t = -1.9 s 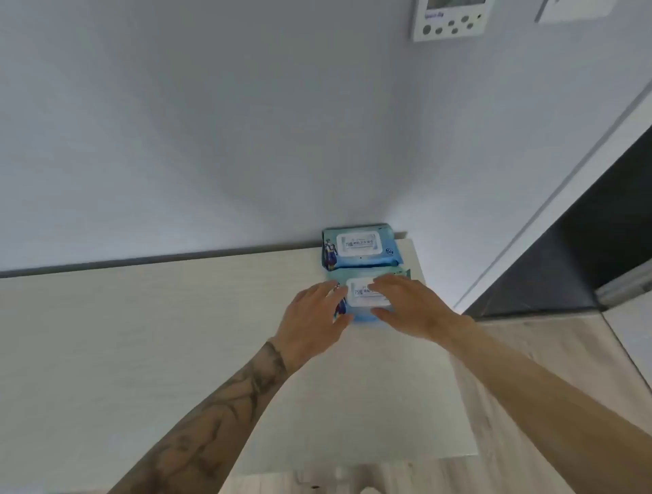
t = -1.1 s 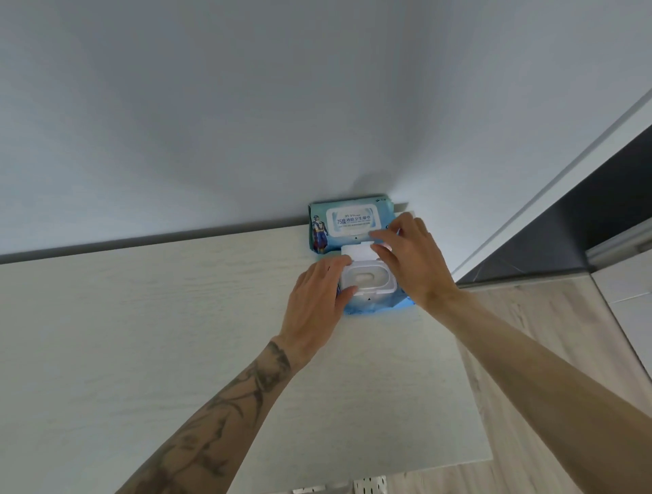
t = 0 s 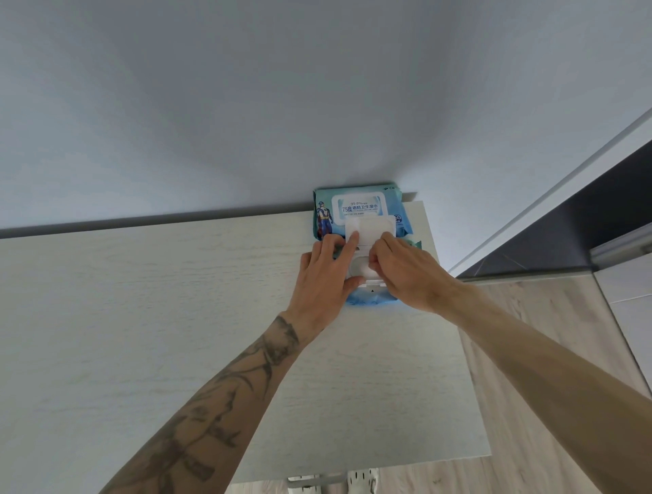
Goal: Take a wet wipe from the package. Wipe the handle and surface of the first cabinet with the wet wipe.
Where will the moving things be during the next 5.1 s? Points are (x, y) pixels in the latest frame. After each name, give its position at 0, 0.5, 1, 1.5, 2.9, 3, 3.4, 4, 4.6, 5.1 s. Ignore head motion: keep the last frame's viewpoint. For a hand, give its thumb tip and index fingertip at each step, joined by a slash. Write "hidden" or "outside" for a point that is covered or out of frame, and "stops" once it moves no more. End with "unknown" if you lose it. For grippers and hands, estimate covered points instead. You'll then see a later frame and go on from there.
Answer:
white wet wipe: hidden (369, 267) (377, 259) (428, 232) (376, 490) outside outside outside (322, 490) (325, 483)
left hand: (359, 276)/(349, 233) (359, 274)/(348, 229) (362, 273)/(350, 229) (360, 273)/(342, 221) (278, 440)/(274, 392) (259, 493)/(257, 440) outside/(240, 477) (241, 467)/(231, 454) (242, 464)/(227, 461) (244, 459)/(229, 454)
right hand: (372, 264)/(374, 256) (367, 260)/(371, 258) (388, 238)/(391, 243) (453, 195)/(457, 198) (396, 438)/(405, 446) outside outside outside/(332, 490) (322, 487)/(322, 479) (327, 480)/(327, 472)

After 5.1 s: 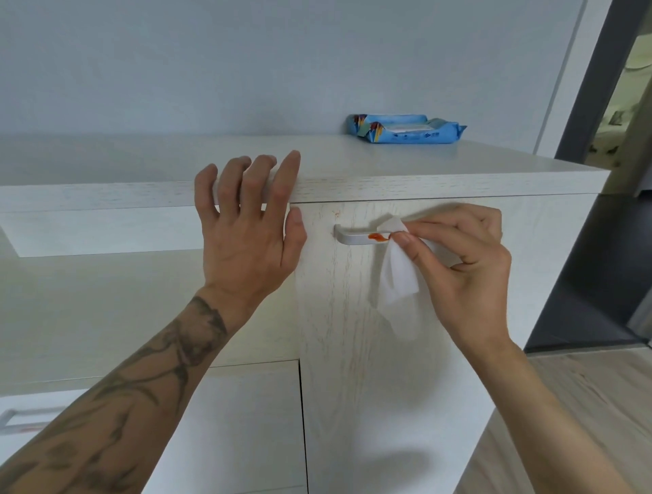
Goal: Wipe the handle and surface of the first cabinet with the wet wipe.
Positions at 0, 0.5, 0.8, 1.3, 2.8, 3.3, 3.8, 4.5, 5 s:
white wet wipe: (399, 277) (387, 285) (375, 280) (369, 280) (401, 278) (345, 276) (324, 279) (332, 280) (335, 274)
right hand: (404, 235)/(402, 229) (388, 238)/(382, 229) (370, 239)/(370, 227) (365, 236)/(364, 227) (424, 229)/(412, 218) (358, 239)/(358, 229) (334, 228)/(336, 230) (338, 229)/(337, 231) (356, 238)/(355, 234)

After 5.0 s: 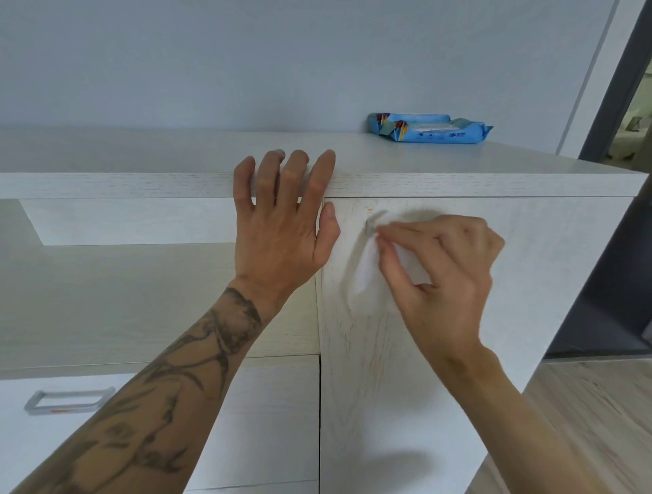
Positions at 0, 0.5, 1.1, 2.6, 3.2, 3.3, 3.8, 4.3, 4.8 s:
white wet wipe: (367, 269) (366, 274) (388, 282) (410, 270) (369, 258) (377, 254) (439, 276) (328, 319) (159, 389)
left hand: (317, 198)/(312, 153) (318, 198)/(310, 154) (318, 197)/(310, 155) (318, 198)/(307, 155) (318, 197)/(309, 155) (318, 198)/(309, 155) (322, 197)/(309, 156) (252, 270)/(250, 219) (38, 355)/(47, 318)
right hand: (390, 234)/(388, 230) (370, 226)/(369, 220) (407, 237)/(404, 227) (423, 241)/(418, 230) (377, 236)/(369, 227) (393, 240)/(385, 231) (463, 244)/(469, 230) (338, 287)/(344, 271) (168, 356)/(164, 341)

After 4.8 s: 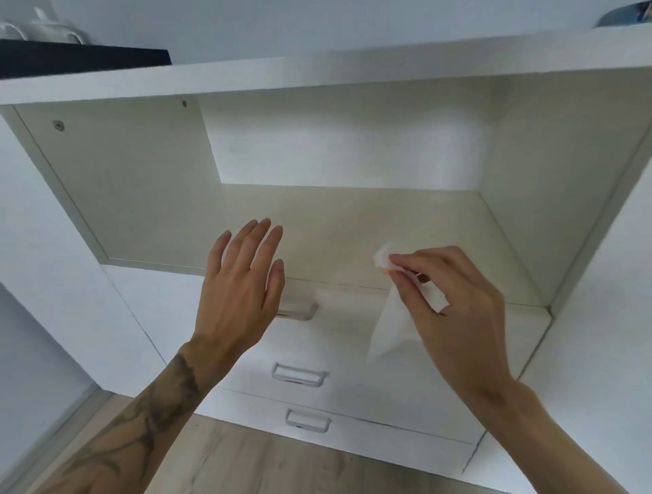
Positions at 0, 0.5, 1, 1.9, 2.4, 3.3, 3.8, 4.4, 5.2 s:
white wet wipe: (393, 306) (282, 334) (292, 327) (268, 322) (283, 335) (242, 313) (242, 316) (285, 326) (304, 331)
left hand: (275, 257)/(273, 227) (215, 285)/(225, 263) (218, 284)/(224, 261) (221, 283)/(226, 261) stops
right hand: (402, 274)/(400, 258) (295, 319)/(293, 304) (304, 321)/(302, 309) (280, 317)/(281, 309) (297, 311)/(297, 309) (253, 307)/(258, 305) (253, 301)/(255, 306) (294, 317)/(298, 312) (314, 329)/(311, 315)

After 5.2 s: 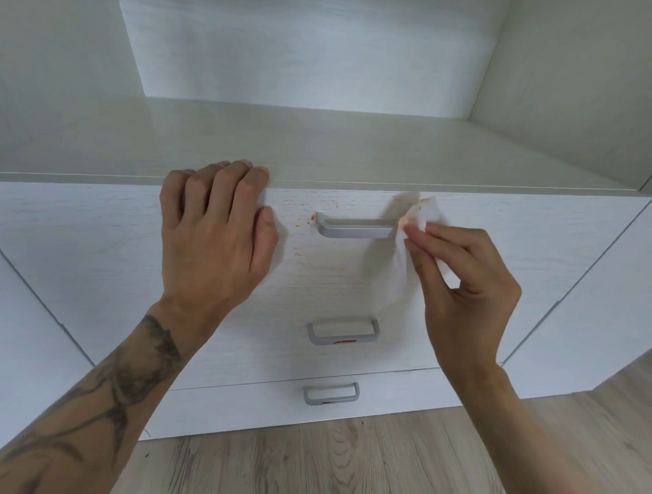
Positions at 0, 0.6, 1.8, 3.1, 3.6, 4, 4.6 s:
white wet wipe: (401, 255) (401, 265) (352, 257) (378, 351) (360, 347) (342, 355) (361, 353)
left hand: (254, 202)/(246, 170) (254, 203)/(245, 171) (255, 202)/(245, 170) (254, 315)/(249, 272) (264, 307)/(249, 272) stops
right hand: (414, 250)/(417, 227) (424, 244)/(422, 228) (369, 240)/(369, 229) (384, 346)/(378, 333) (360, 341)/(360, 331) (344, 340)/(342, 334) (375, 334)/(369, 330)

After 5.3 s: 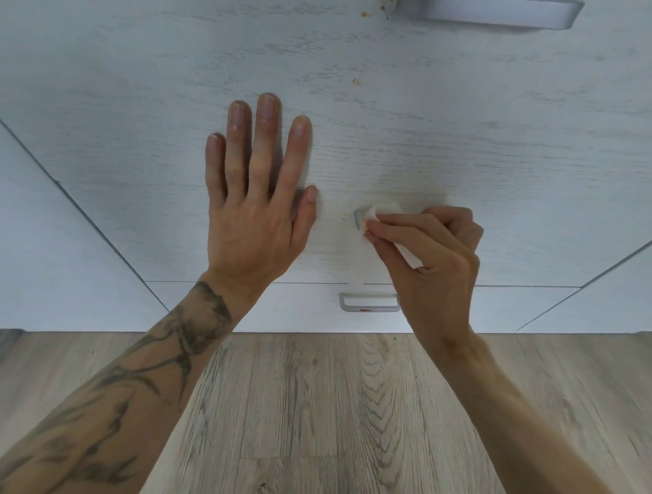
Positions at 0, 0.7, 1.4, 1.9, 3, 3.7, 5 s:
white wet wipe: (372, 239) (367, 235) (363, 229) (368, 231) (368, 231) (365, 239) (403, 230)
right hand: (373, 231)/(375, 225) (367, 225)/(368, 225) (359, 222)/(366, 221) (361, 217)/(366, 229) (374, 229)/(380, 237) (385, 233)/(385, 225) (411, 235)/(406, 227)

